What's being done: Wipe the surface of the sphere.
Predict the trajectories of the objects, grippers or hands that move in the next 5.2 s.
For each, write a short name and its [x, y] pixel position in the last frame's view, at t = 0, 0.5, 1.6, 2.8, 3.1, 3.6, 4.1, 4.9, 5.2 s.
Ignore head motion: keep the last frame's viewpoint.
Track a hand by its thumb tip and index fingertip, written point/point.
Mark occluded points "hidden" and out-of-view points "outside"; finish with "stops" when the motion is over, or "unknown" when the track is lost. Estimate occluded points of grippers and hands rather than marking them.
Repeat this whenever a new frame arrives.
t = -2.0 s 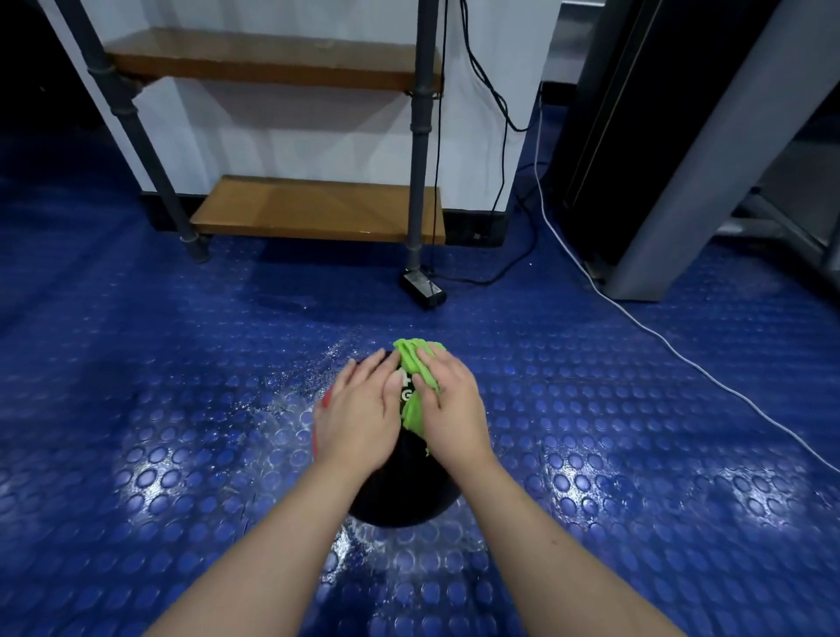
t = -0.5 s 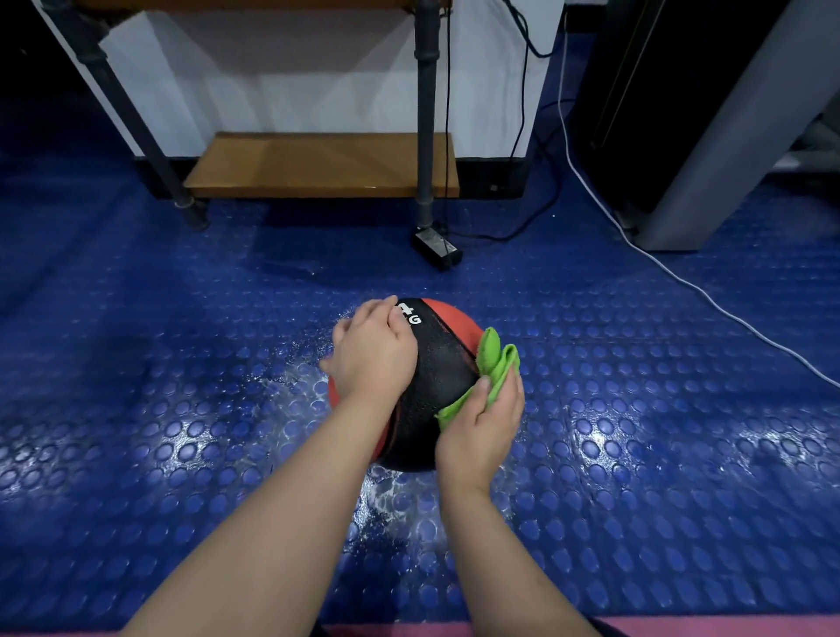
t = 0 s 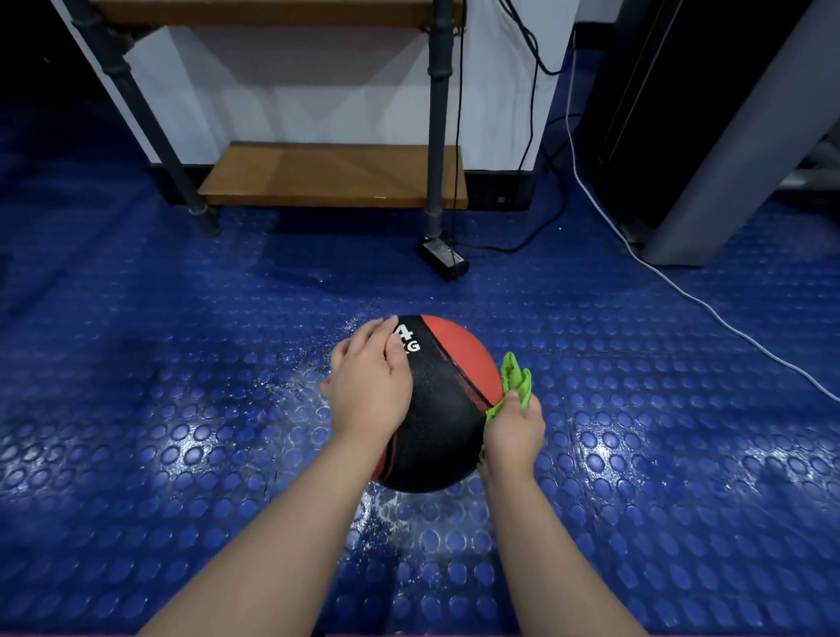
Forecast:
red and black medicine ball: [420, 402] [394, 428] [325, 428] [462, 430] [431, 427] [437, 429] [383, 443] [365, 441] [361, 422]
green cloth: [513, 387] [514, 383] [456, 431] [556, 410] [554, 400] [430, 339] [489, 386] [369, 374] [389, 337]
left hand: [387, 333]/[393, 312] [348, 367]/[370, 345] [246, 377]/[271, 362] [431, 427]/[383, 390] [396, 422]/[354, 378] [477, 497]/[390, 364] [336, 467]/[291, 369] [337, 395]/[320, 357] [337, 355]/[325, 334]
right hand: [518, 393]/[502, 387] [526, 381]/[511, 384] [469, 412]/[450, 411] [552, 400]/[542, 387] [565, 386]/[549, 382] [427, 332]/[432, 322] [489, 357]/[470, 353] [354, 391]/[362, 344] [385, 325]/[387, 334]

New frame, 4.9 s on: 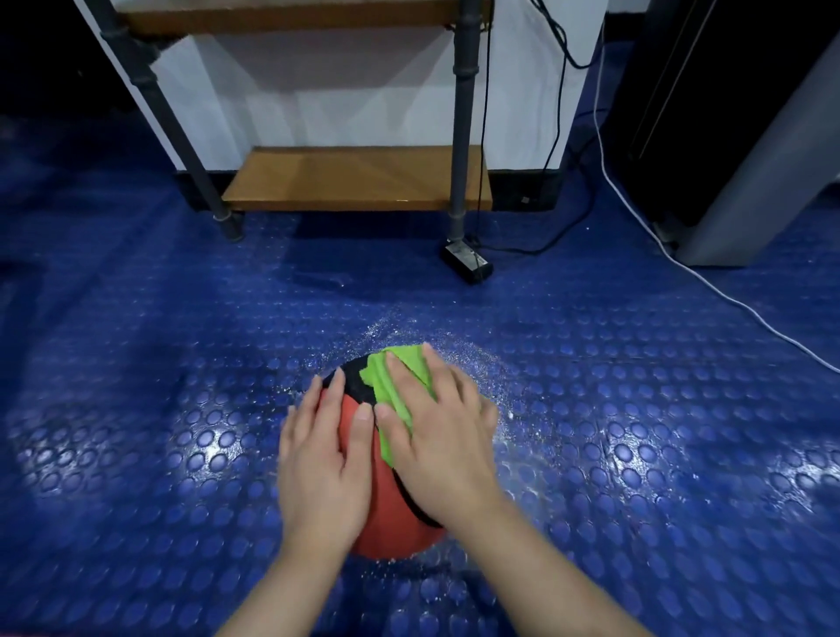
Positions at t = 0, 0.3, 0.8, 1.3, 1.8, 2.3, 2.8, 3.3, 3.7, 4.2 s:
red and black medicine ball: [391, 457] [386, 435] [388, 433] [387, 435] [384, 435] [350, 436] [356, 406] [357, 397] [353, 404] [365, 395]
green cloth: [395, 387] [413, 346] [451, 413] [409, 339] [431, 361] [357, 394] [477, 375] [419, 356] [469, 398] [447, 379]
left hand: [362, 410]/[344, 368] [362, 367]/[348, 344] [362, 355]/[357, 334] [367, 364]/[360, 337] [359, 363]/[358, 340] [296, 374]/[309, 355] [301, 335]/[318, 334] [299, 329]/[318, 342] [287, 344]/[307, 344] [298, 326]/[317, 337]
right hand: [380, 407]/[388, 356] [410, 335]/[411, 343] [444, 424]/[455, 380] [408, 320]/[400, 327] [436, 361]/[433, 340] [343, 412]/[338, 372] [490, 354]/[477, 339] [426, 354]/[440, 336] [495, 381]/[480, 363] [455, 376]/[448, 366]

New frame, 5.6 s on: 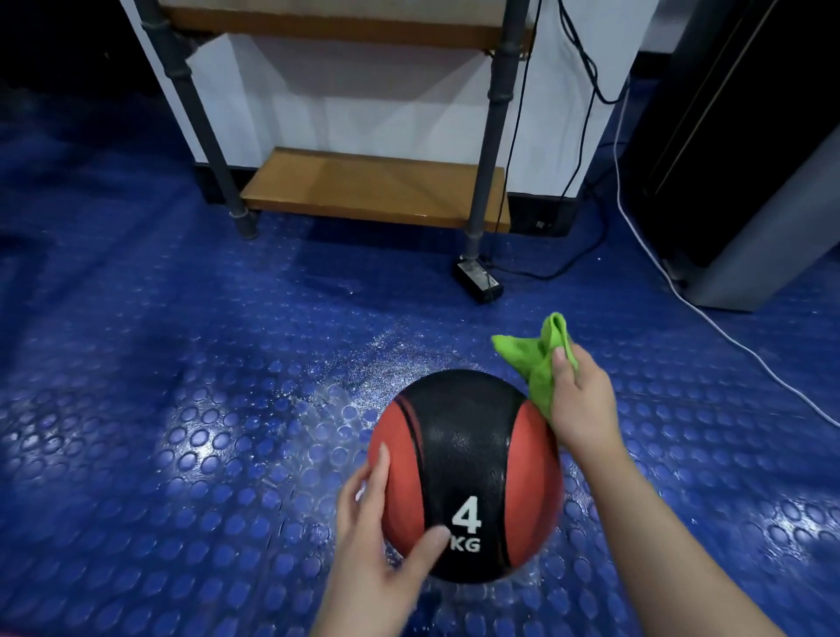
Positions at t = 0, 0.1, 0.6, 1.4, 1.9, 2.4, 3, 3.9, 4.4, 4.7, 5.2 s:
red and black medicine ball: [465, 475] [460, 472] [464, 454] [449, 389] [460, 419] [440, 465] [412, 429] [403, 429] [397, 430] [390, 433] [397, 444]
green cloth: [538, 357] [517, 348] [480, 339] [531, 357] [538, 371] [517, 400] [488, 403] [487, 381] [458, 416] [467, 417] [455, 425]
left hand: [454, 549]/[391, 438] [480, 561]/[386, 434] [484, 512]/[410, 375] [446, 337]/[399, 328] [413, 355]/[425, 376] [469, 407]/[460, 348] [420, 353]/[402, 329] [399, 360]/[388, 333] [396, 357]/[390, 332] [380, 364]/[375, 336] [392, 386]/[378, 352]
right hand: [559, 346]/[545, 337] [537, 337]/[523, 320] [487, 341]/[456, 323] [554, 298]/[544, 313] [524, 349]/[514, 352] [502, 380]/[495, 379] [485, 413]/[494, 387] [485, 385]/[469, 382] [461, 418]/[453, 389] [498, 389]/[498, 381] [472, 379]/[467, 366]

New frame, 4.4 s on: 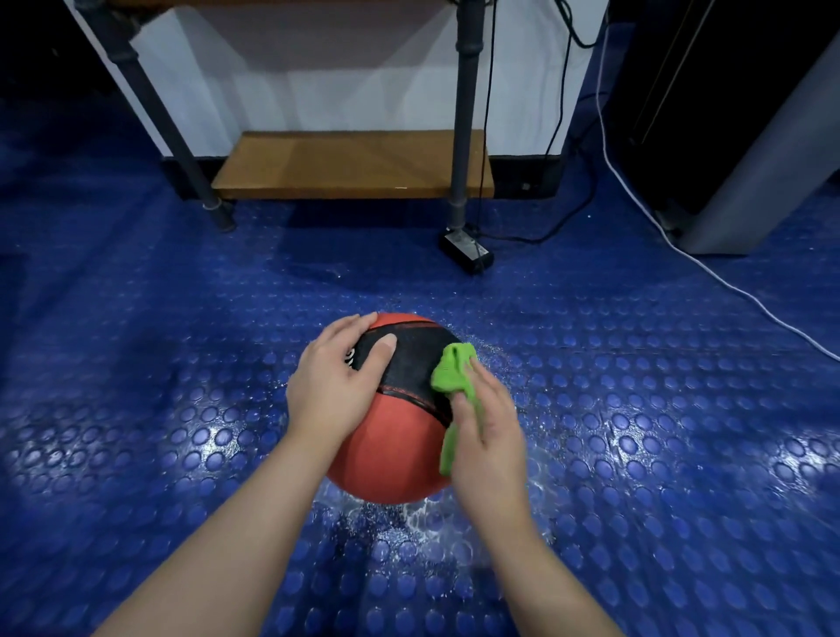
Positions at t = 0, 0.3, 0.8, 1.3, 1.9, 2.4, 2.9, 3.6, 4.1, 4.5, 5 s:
red and black medicine ball: [395, 407] [387, 411] [395, 421] [383, 405] [385, 412] [373, 407] [382, 406] [391, 413] [387, 409] [386, 408] [372, 411]
green cloth: [454, 387] [465, 388] [454, 397] [465, 392] [398, 385] [411, 414] [444, 457] [437, 395] [423, 375] [470, 378] [379, 385]
left hand: [386, 334]/[378, 310] [369, 343]/[363, 316] [383, 364]/[368, 331] [357, 338]/[354, 316] [368, 340]/[348, 342] [354, 324]/[342, 334] [364, 316]/[352, 327] [397, 335]/[375, 331] [384, 332]/[370, 332] [369, 331]/[361, 332] [331, 342]/[333, 338]
right hand: [458, 388]/[446, 361] [493, 356]/[494, 349] [467, 349]/[461, 336] [477, 368]/[454, 365] [402, 336]/[400, 320] [414, 397]/[410, 359] [450, 423]/[436, 389] [449, 355]/[444, 337] [428, 341]/[417, 337] [471, 330]/[465, 358] [376, 361]/[382, 331]

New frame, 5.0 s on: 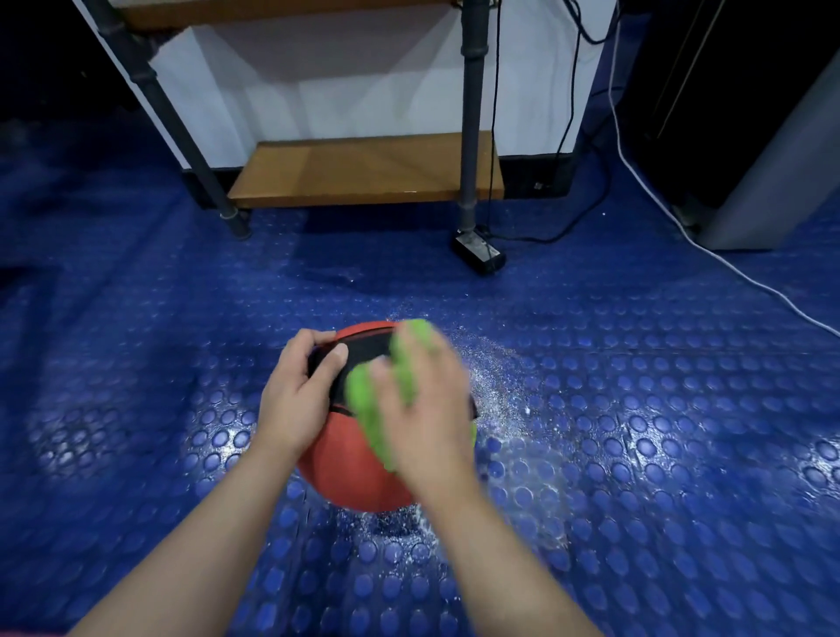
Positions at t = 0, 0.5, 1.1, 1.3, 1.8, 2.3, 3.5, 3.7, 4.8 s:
red and black medicine ball: [382, 415] [378, 425] [379, 433] [371, 429] [356, 414] [354, 410] [358, 415] stops
green cloth: [387, 389] [446, 425] [415, 370] [437, 389] [475, 505] [436, 395] [426, 524] [451, 433] [471, 424]
left hand: [341, 347]/[343, 343] [337, 360]/[342, 345] [365, 348]/[347, 329] [356, 339]/[341, 329] [337, 321]/[341, 328] [331, 318]/[337, 326] [331, 324]/[336, 331] [340, 327]/[340, 325] [332, 327]/[332, 329]
right hand: [383, 366]/[390, 336] [461, 414]/[460, 382] [422, 336]/[416, 340] [451, 357]/[437, 358] [484, 481]/[484, 435] [446, 368]/[428, 365] [430, 486]/[436, 479] [460, 400]/[465, 398] [501, 393]/[494, 394]

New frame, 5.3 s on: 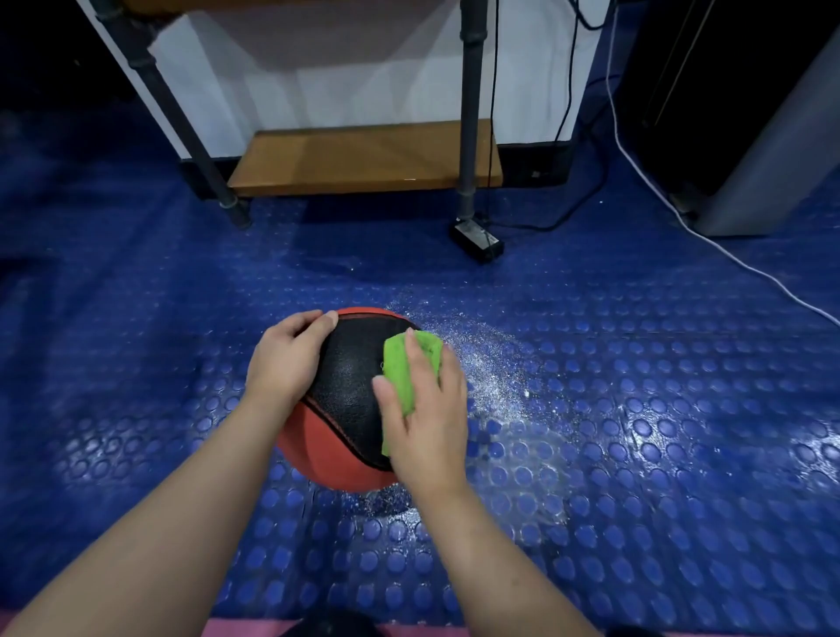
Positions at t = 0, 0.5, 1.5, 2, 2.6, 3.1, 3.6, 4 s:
red and black medicine ball: [360, 398] [357, 394] [357, 386] [382, 386] [440, 434] [429, 443] [434, 427] [428, 414]
green cloth: [404, 374] [462, 417] [389, 428] [577, 419] [557, 435] [542, 447] [537, 419] [520, 390]
left hand: [333, 311]/[331, 312] [321, 314]/[327, 322] [327, 303]/[328, 321] [369, 291]/[357, 307] [378, 428]/[324, 422] [336, 379]/[373, 407] [360, 393]/[389, 394] [348, 363]/[335, 343]
right hand: [380, 373]/[405, 333] [483, 376]/[467, 376] [400, 442]/[382, 411] [562, 395]/[557, 374] [555, 393]/[539, 397] [522, 403]/[510, 396] [512, 385]/[507, 366] [495, 353]/[490, 342]

